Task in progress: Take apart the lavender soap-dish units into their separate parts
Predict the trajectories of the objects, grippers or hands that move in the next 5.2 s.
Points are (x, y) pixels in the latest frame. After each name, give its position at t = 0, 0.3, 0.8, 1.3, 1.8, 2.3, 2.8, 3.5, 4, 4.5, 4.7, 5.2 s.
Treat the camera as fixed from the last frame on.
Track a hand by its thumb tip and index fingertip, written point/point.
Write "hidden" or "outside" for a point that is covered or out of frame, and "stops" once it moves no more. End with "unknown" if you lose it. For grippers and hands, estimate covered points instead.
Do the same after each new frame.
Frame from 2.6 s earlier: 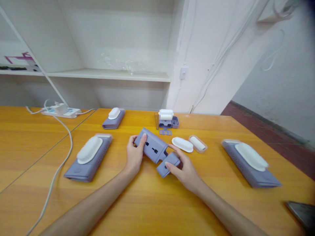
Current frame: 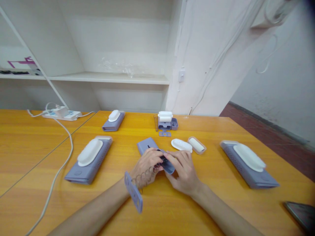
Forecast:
lavender end cap: (167, 164) (168, 160) (173, 159) stops
long metal spring: (146, 175) (142, 178) (171, 150) (171, 148) (170, 148) (164, 146) (161, 151) (172, 147) (174, 151) stops
flat lavender plate: (133, 191) (131, 213) (190, 149) (189, 147) (190, 152) (187, 154) (188, 156) (189, 160) (187, 160) stops
left hand: (161, 167)/(164, 162) (157, 168)/(161, 165) (162, 162)/(161, 157) (156, 155)/(161, 147) (155, 154)/(157, 148) (146, 148)/(148, 154) (152, 151)/(154, 149) (151, 151)/(151, 144) (152, 150)/(149, 154) (153, 151)/(147, 163) (153, 151)/(148, 162) (152, 157)/(150, 167)
right hand: (169, 167)/(164, 154) (171, 164)/(168, 152) (170, 161)/(173, 147) (184, 151)/(181, 144) (191, 146)/(184, 144) (193, 149)/(190, 138) (176, 155)/(173, 148) (180, 151)/(182, 141) (184, 152)/(184, 143) (168, 163)/(165, 154) (156, 171)/(153, 156) (150, 159)/(148, 147)

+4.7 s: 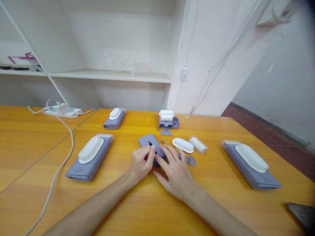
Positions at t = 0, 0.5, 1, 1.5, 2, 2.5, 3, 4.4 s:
lavender slotted housing: (150, 144) (149, 142) (160, 135) (206, 121) (210, 122) (212, 124) stops
left hand: (155, 150)/(149, 161) (154, 155)/(152, 165) (163, 174)/(157, 177) (166, 168)/(159, 171) (166, 166)/(160, 170) (166, 164)/(161, 167) stops
right hand: (157, 170)/(155, 154) (151, 157)/(150, 146) (164, 149)/(161, 139) (206, 124)/(210, 119) (207, 125)/(211, 126) (191, 132)/(189, 128) (192, 143)/(185, 135) unknown

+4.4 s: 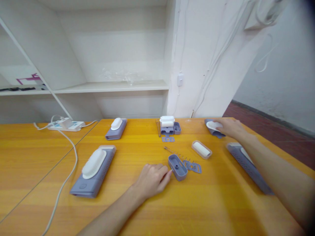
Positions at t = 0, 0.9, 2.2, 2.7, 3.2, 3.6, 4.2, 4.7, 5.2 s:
clear cap with white roller: (202, 149) (202, 149) (202, 149) (202, 149) (202, 149) (202, 149) (201, 149) (207, 129) (221, 126)

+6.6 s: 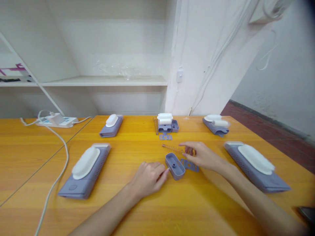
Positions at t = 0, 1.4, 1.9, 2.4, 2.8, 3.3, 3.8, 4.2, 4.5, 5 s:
lavender end cap: (175, 166) (175, 168) (232, 121) (236, 134) (230, 130) stops
long metal spring: (178, 149) (206, 129) stops
flat lavender plate: (190, 165) (190, 165) (190, 165) (190, 165) (190, 165) (190, 165) (190, 165) (183, 163) (184, 161) (212, 143)
right hand: (185, 153)/(179, 146) (174, 174)/(170, 164) (229, 121)/(240, 117) (237, 131)/(244, 128) (234, 125)/(237, 124) (225, 140)/(226, 140) unknown

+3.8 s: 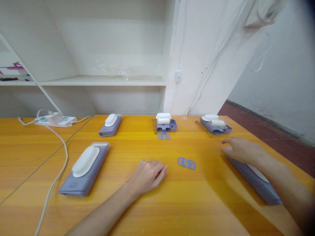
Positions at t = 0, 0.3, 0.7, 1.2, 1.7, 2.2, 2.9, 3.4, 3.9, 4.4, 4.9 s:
flat lavender plate: (187, 163) (181, 161) (182, 159) (209, 142) (215, 141) (220, 140) (224, 139) stops
lavender soap-dish unit with brush: (257, 178) (257, 178) (257, 178) (257, 178) (257, 178) (257, 178) (257, 178) (258, 178) (239, 177) (208, 174) (174, 154)
left hand: (164, 170)/(160, 174) (165, 169)/(160, 174) (165, 169)/(160, 174) (164, 169)/(160, 174) (165, 169)/(160, 174) (165, 170)/(160, 175) (165, 170)/(160, 174) (164, 170)/(160, 175) (165, 170)/(160, 175) (180, 217)/(190, 188) (169, 168)/(159, 150)

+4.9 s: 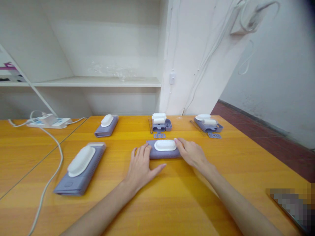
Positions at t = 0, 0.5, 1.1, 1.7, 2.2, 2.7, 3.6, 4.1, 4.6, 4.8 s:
lavender soap-dish unit with brush: (165, 149) (157, 154) (157, 154) (156, 154) (155, 154) (155, 154) (153, 150) (154, 154) stops
clear plastic cap: hidden (174, 158) (174, 157) (175, 157) (175, 157) (176, 158) (177, 149) (175, 147) (173, 144) (173, 144)
white roller: hidden (172, 159) (173, 157) (173, 157) (174, 157) (174, 158) (169, 148) (173, 157) (175, 162) (176, 157)
left hand: (163, 165)/(154, 148) (162, 165)/(147, 148) (161, 162)/(146, 143) (160, 161)/(147, 147) (159, 161)/(147, 146) (159, 162)/(148, 146) (156, 158)/(144, 143) unknown
right hand: (176, 141)/(178, 145) (164, 167)/(164, 146) (167, 166)/(165, 143) (166, 165)/(165, 144) (167, 165)/(165, 145) (169, 165)/(166, 147) (173, 157)/(174, 143) (166, 165)/(165, 144) (167, 170)/(166, 151) (168, 167)/(168, 148)

